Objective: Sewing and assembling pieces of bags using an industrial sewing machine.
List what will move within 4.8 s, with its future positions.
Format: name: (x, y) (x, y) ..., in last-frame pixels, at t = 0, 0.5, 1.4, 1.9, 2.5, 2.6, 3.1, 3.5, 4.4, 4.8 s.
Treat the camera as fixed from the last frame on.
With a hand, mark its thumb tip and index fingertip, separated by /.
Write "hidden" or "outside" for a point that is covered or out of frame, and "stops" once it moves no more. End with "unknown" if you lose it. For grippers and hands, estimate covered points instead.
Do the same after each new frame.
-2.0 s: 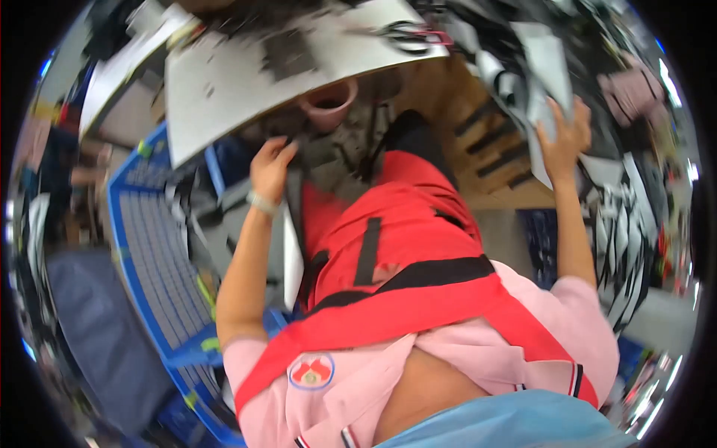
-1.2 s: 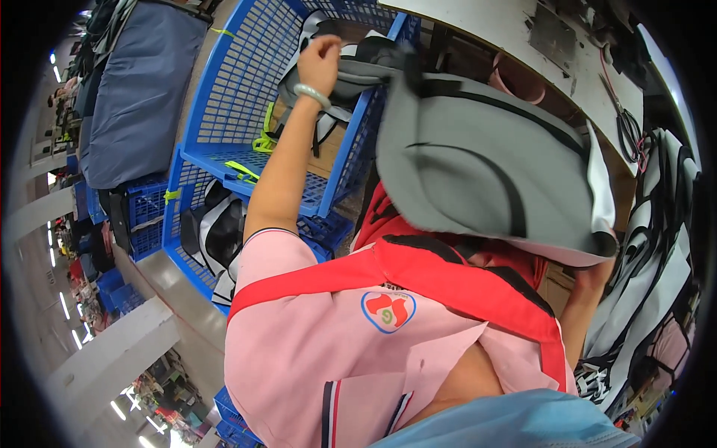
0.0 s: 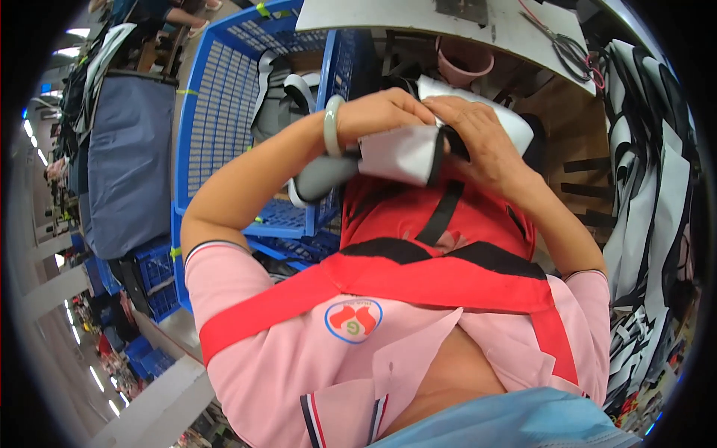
gray, white and black bag panel: (487, 123) (524, 139) (529, 91) (511, 62) (504, 54) (505, 53) (504, 59) (512, 104) (464, 132) (474, 124)
gray, white and black bag panel: (364, 162) (377, 182) (399, 54) (410, 32) (413, 22) (411, 19) (411, 13) (407, 59) (378, 92) (382, 88)
left hand: (426, 135)/(435, 147) (494, 185)/(446, 149) (468, 35)/(471, 34) outside outside outside outside (494, 23)/(484, 21) (322, 95)/(317, 109) (332, 118)/(333, 104)
right hand: (447, 143)/(434, 109) (507, 164)/(491, 143) (511, 46)/(503, 51) outside/(489, 7) outside outside outside (475, 111)/(480, 103) (466, 126)/(468, 118) (508, 106)/(508, 95)

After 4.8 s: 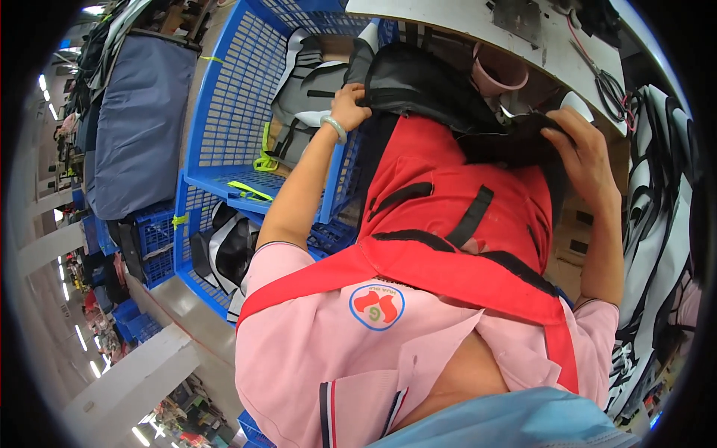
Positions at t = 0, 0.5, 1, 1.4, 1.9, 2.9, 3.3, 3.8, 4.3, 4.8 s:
gray, white and black bag panel: (515, 143) (544, 160) (614, 155) hidden hidden hidden hidden hidden hidden hidden
gray, white and black bag panel: (428, 87) (537, 153) (562, 151) (569, 151) (581, 120) (571, 111) (575, 104) (565, 91) stops
gray, white and black bag panel: (314, 99) (425, 88) (418, 178) (402, 126) (443, 91) (445, 77) (442, 88) (443, 65) (450, 65) (446, 69)
left hand: (364, 107)/(366, 93) (486, 154)/(490, 126) (490, 172)/(502, 167) (484, 92)/(493, 85) (530, 39)/(535, 40) (544, 54)/(542, 57) (539, 34)/(539, 38) (519, 4)/(520, 6) outside outside
right hand: (551, 133)/(553, 122) (539, 187)/(540, 173) (550, 216)/(563, 197) (552, 168)/(558, 154) (590, 88)/(599, 93) (559, 87)/(563, 82) (565, 72)/(573, 69) (552, 40)/(549, 29) (547, 30)/(546, 21) (548, 25)/(549, 15)

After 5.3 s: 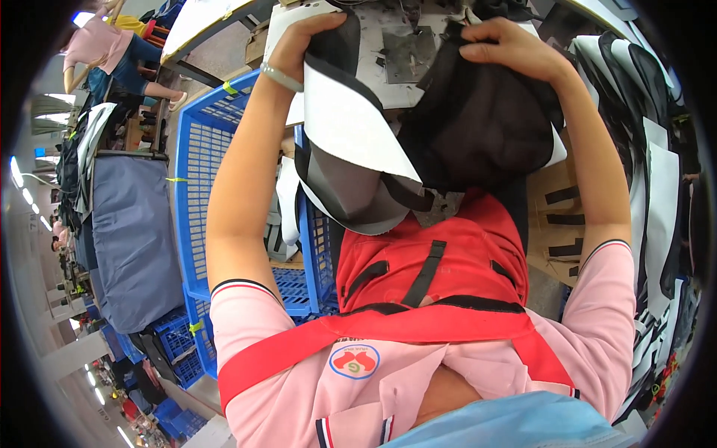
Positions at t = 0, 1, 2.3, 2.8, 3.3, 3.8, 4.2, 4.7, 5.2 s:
gray, white and black bag panel: (482, 123) hidden (644, 183) stops
gray, white and black bag panel: (353, 140) (360, 224) (429, 200) (424, 184) (419, 202) (486, 199) (481, 155) (474, 127) (487, 130)
gray, white and black bag panel: hidden (302, 183) (284, 228) (288, 228) (318, 263) (338, 248) (348, 182) (355, 136) (345, 131)
left hand: (345, 20)/(359, 19) (395, 171)/(399, 164) (308, 193)/(304, 179) (330, 205)/(333, 186) (393, 206)/(397, 194) (449, 132)/(451, 129) (420, 67)/(426, 67) (399, 37)/(407, 34) (368, 32)/(379, 27)

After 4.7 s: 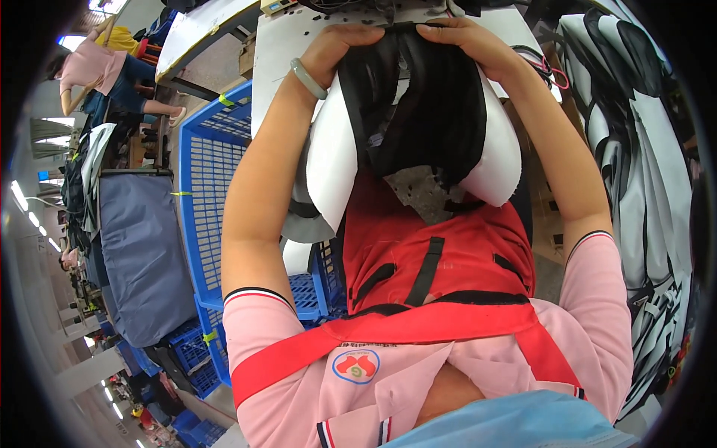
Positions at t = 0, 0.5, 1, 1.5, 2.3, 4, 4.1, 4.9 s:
gray, white and black bag panel: (462, 118) (474, 120) (455, 207) (465, 178) hidden hidden hidden hidden
gray, white and black bag panel: (342, 140) (332, 133) (394, 179) (398, 118) (447, 145) (484, 118) (482, 118) (478, 113)
gray, white and black bag panel: hidden hidden hidden (287, 220) (309, 270) (335, 172) (336, 171) (335, 165)
left hand: (375, 36)/(384, 32) (344, 35)/(355, 29) (405, 115)/(406, 108) (325, 187)/(315, 177) (414, 234)/(422, 205) (394, 48)/(395, 43) (392, 47)/(393, 41) (382, 27)/(387, 23)
right hand: (420, 29)/(414, 32) (441, 43)/(435, 43) (449, 214)/(444, 205) (494, 131)/(489, 130) (450, 220)/(445, 206) (452, 49)/(474, 51) (450, 46)/(471, 50) (437, 29)/(442, 35)

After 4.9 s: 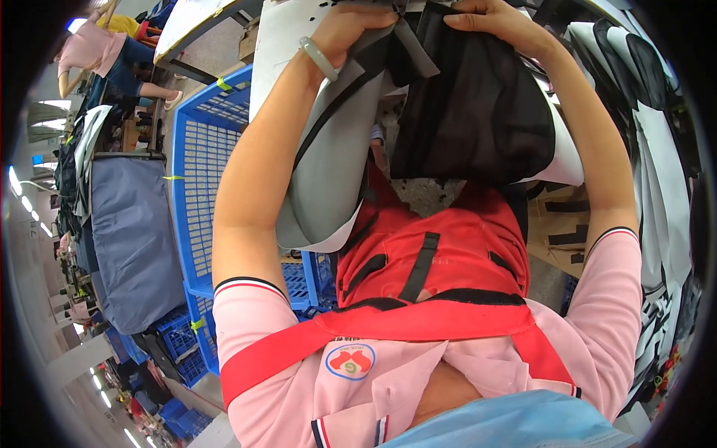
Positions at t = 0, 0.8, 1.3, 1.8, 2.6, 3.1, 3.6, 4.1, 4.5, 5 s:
gray, white and black bag panel: (479, 110) (472, 113) (595, 174) (642, 168) stops
gray, white and black bag panel: (334, 151) (327, 161) (350, 243) (362, 243) (341, 226) (355, 212) (378, 173) (353, 157) (340, 173) (346, 319)
gray, white and black bag panel: hidden hidden hidden hidden (279, 253) (279, 253) (279, 253) (268, 256) (263, 260) (200, 286)
left hand: (392, 17)/(397, 13) (384, 11)/(393, 11) (389, 174)/(391, 172) (406, 195)/(406, 196) (493, 171)/(494, 162) (297, 149)/(303, 138) (290, 174)/(294, 156) (294, 175)/(295, 172) (299, 178)/(298, 175) (393, 256)/(360, 240)
right hand: (449, 22)/(452, 29) (458, 20)/(467, 30) (633, 150)/(636, 129) unknown

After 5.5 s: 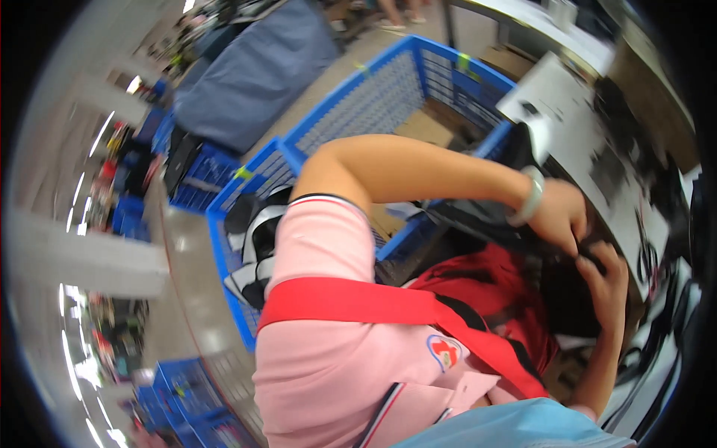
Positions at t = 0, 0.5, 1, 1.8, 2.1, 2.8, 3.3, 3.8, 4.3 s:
gray, white and black bag panel: (571, 297) (621, 263) (630, 247) (629, 239) (624, 237) (573, 302) stops
gray, white and black bag panel: (493, 196) (581, 190) (601, 177) (597, 167) (591, 166) (528, 199) (524, 227) (531, 230) (534, 216)
gray, white and black bag panel: hidden (441, 197) (441, 197) (441, 197) (441, 197) (441, 197) (415, 175) (420, 180) (412, 184)
left hand: (567, 256)/(564, 246) (607, 196)/(601, 186) (617, 172)/(613, 170) (615, 152)/(615, 152) (615, 156)/(614, 150) (546, 312)/(549, 313) (445, 182)/(449, 174) (456, 178)/(464, 174) (453, 182)/(462, 176)
right hand: (581, 264)/(589, 259) (619, 214)/(616, 222) (627, 187)/(625, 202) (629, 170)/(623, 161) (631, 175)/(625, 183) (569, 244)/(565, 210) (576, 270)/(575, 257) (584, 279)/(583, 264) (597, 271)/(598, 263)

